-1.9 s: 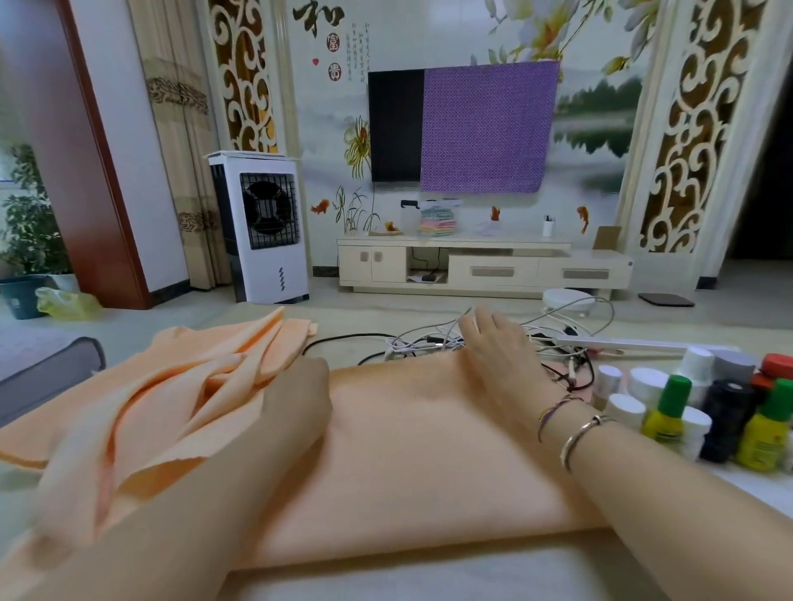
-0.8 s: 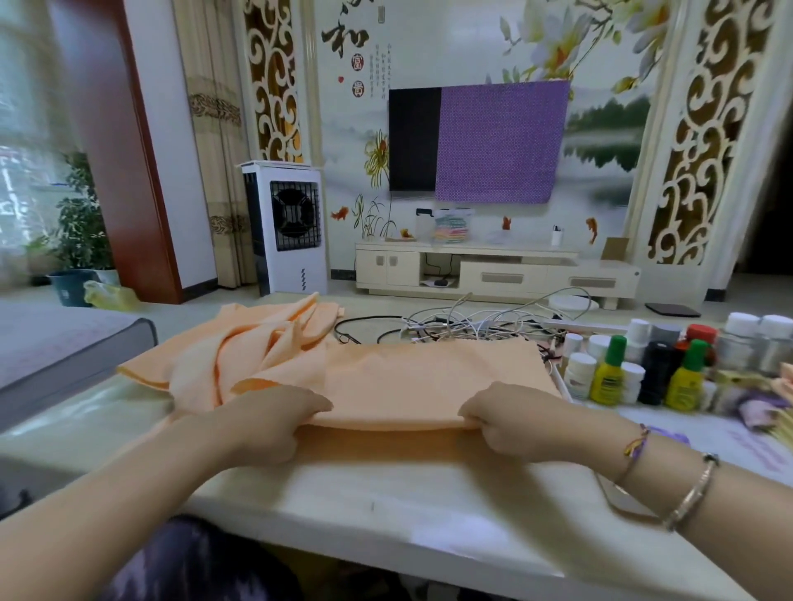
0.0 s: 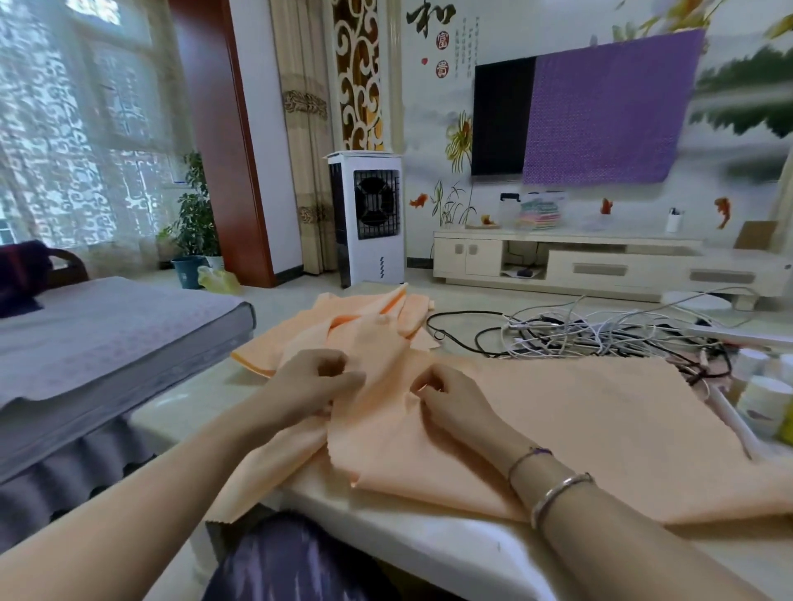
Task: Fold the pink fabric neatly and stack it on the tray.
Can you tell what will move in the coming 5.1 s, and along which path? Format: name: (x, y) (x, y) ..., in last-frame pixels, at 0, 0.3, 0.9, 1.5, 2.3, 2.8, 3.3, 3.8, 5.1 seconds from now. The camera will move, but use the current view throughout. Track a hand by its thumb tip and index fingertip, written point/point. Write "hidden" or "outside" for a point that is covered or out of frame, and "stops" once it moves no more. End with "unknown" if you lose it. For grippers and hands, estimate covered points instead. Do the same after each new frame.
peach-pink fabric cloth: (545, 421) (556, 429) (566, 424) (563, 417) (523, 413) (524, 406) (494, 408) (503, 416) (473, 467)
left hand: (366, 370)/(357, 385) (377, 431)/(374, 428) (374, 428)/(396, 407) (327, 383)/(304, 380) (393, 378)/(384, 362) (345, 351)/(358, 339) (343, 379)/(304, 393) (299, 386)/(296, 390) (362, 434)/(338, 435)
right hand: (424, 391)/(413, 393) (425, 375)/(423, 392) (458, 362)/(447, 366) (452, 366)/(429, 364) (417, 362)/(413, 365) (414, 366)/(413, 371) (404, 332)/(366, 355) (435, 448)/(441, 401) (616, 434)/(627, 446)

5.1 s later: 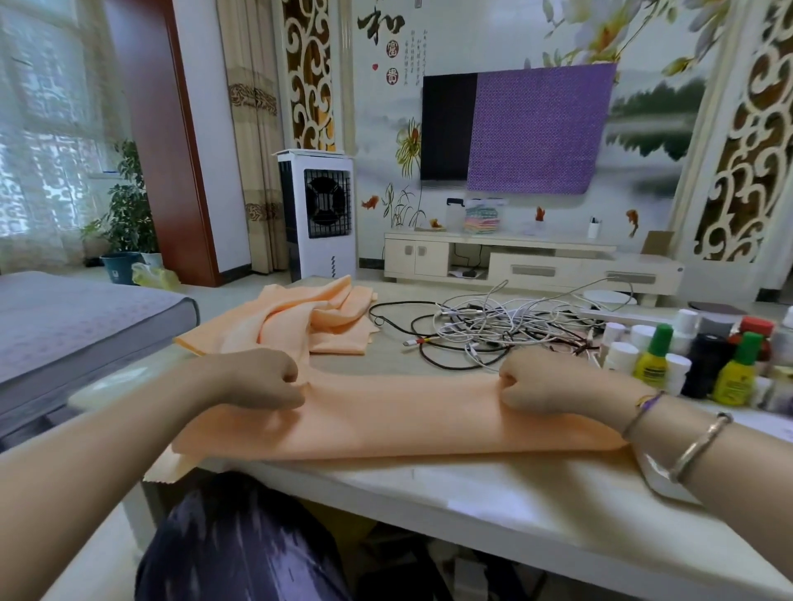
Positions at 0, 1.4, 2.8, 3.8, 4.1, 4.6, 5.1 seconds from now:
peach-pink fabric cloth: (396, 418) (372, 397) (453, 393) (442, 410) (395, 410) (393, 411) (497, 407)
left hand: (302, 396)/(280, 397) (458, 394)/(451, 378) (553, 395)/(556, 401) (436, 392)/(432, 378) (345, 380)/(313, 350) (338, 378)/(306, 372) (486, 337)/(483, 345)
right hand: (508, 386)/(516, 394) (500, 376)/(507, 359) (515, 324)/(534, 328) (458, 418)/(451, 374) (443, 424)/(438, 376) (433, 427)/(427, 381) (491, 345)/(480, 350)

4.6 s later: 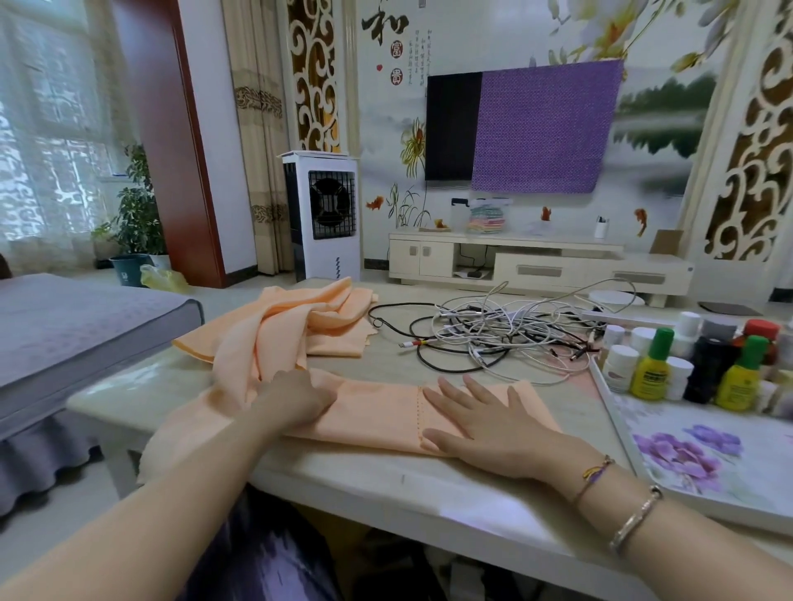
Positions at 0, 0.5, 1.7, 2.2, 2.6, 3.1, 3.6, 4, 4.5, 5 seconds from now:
peach-pink fabric cloth: (384, 416) (480, 417) (522, 367) (723, 318) outside outside outside stops
peach-pink fabric cloth: (248, 359) (248, 359) (248, 359) (248, 359) (248, 359) (248, 359) (248, 359) (248, 359) (272, 349) (383, 369)
left hand: (332, 382)/(302, 376) (480, 341)/(477, 349) (561, 385)/(544, 374) (732, 282)/(758, 295) outside outside (726, 383)/(739, 393) (359, 352)/(375, 354) (257, 335)/(257, 338) (367, 312)/(381, 311)
right hand: (427, 432)/(423, 385) (486, 349)/(475, 354) (542, 368)/(543, 359) outside/(790, 302) outside outside outside (446, 344)/(425, 329) (307, 323)/(301, 316) (410, 317)/(408, 318)

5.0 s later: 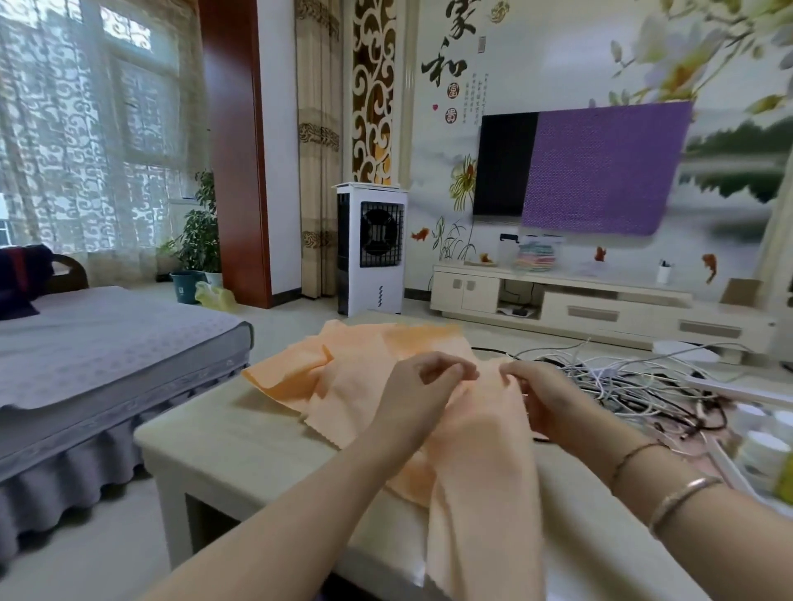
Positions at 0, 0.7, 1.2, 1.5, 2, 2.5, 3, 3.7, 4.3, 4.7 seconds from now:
peach-pink fabric cloth: (477, 440) (521, 447) (518, 455) (550, 434) (591, 417) (575, 410) (564, 413) (592, 458) (613, 442) (573, 507)
left hand: (458, 370)/(475, 370) (489, 470)/(468, 424) (470, 407)/(467, 412) (527, 307)/(533, 305) (534, 359)/(528, 346) (582, 368)/(561, 351) (552, 379)/(536, 352) (509, 524)/(508, 482) (446, 404)/(436, 420) (426, 443)/(415, 456)
right hand: (497, 374)/(498, 376) (571, 505)/(547, 451) (519, 484)/(521, 425) (582, 345)/(580, 361) (665, 345)/(669, 328) (594, 358)/(606, 353) (580, 365)/(588, 344) (657, 590)/(627, 544) (723, 451)/(729, 456) (666, 465)/(672, 485)

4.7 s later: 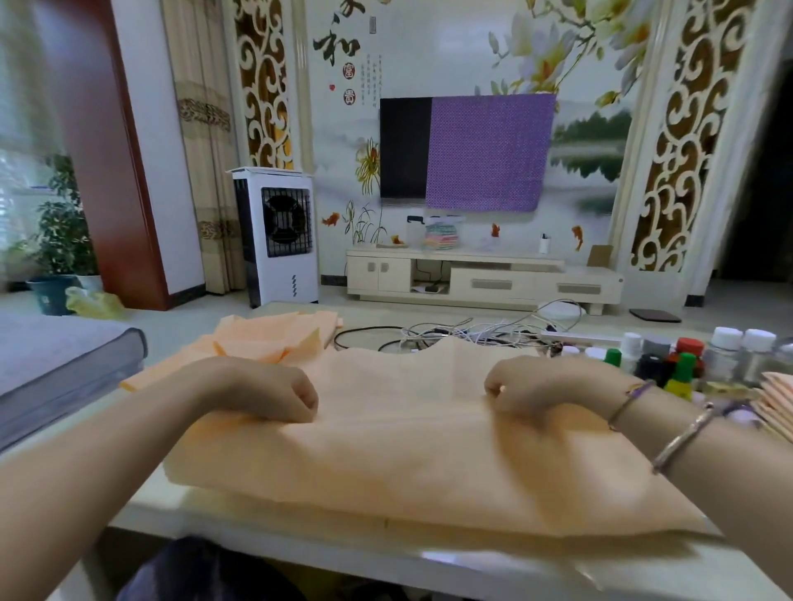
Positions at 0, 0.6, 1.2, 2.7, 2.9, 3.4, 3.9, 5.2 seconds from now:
peach-pink fabric cloth: (415, 440) (415, 414) (415, 418) (380, 441) (380, 439) (414, 437) (369, 438) (378, 439)
left hand: (314, 416)/(304, 429) (332, 347)/(340, 347) (339, 373)/(355, 352) (289, 403)/(273, 416) (289, 412)/(277, 411) (414, 417)/(419, 406) (465, 432)/(431, 414) (405, 373)/(401, 398)
right hand: (502, 399)/(506, 413) (473, 336)/(474, 332) (467, 338)/(469, 329) (463, 392)/(469, 392) (454, 388)/(462, 382) (456, 388)/(453, 380) (537, 390)/(541, 368) (396, 400)/(406, 418)

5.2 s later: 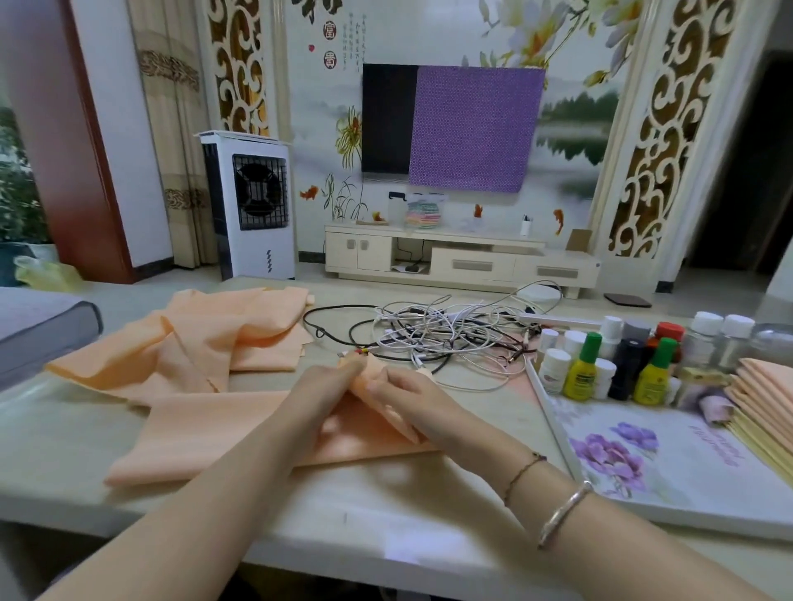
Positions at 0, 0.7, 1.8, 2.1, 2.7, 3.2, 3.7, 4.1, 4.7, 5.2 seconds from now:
peach-pink fabric cloth: (341, 427) (334, 426) (285, 430) (283, 426) (354, 396) (392, 411) (392, 412) (449, 363) outside outside
left hand: (373, 356)/(370, 382) (341, 381)/(329, 375) (183, 414)/(152, 409) (179, 406)/(150, 390) (335, 331)/(328, 331) (386, 357)/(383, 371) (399, 419)/(393, 388) (475, 403)/(467, 333) (779, 313)/(761, 309) outside
right hand: (360, 386)/(372, 406) (358, 410)/(353, 385) (318, 448)/(327, 400) (324, 421)/(320, 396) (312, 442)/(298, 429) (416, 383)/(423, 380) (425, 410)/(445, 386) (460, 338)/(463, 339) outside outside

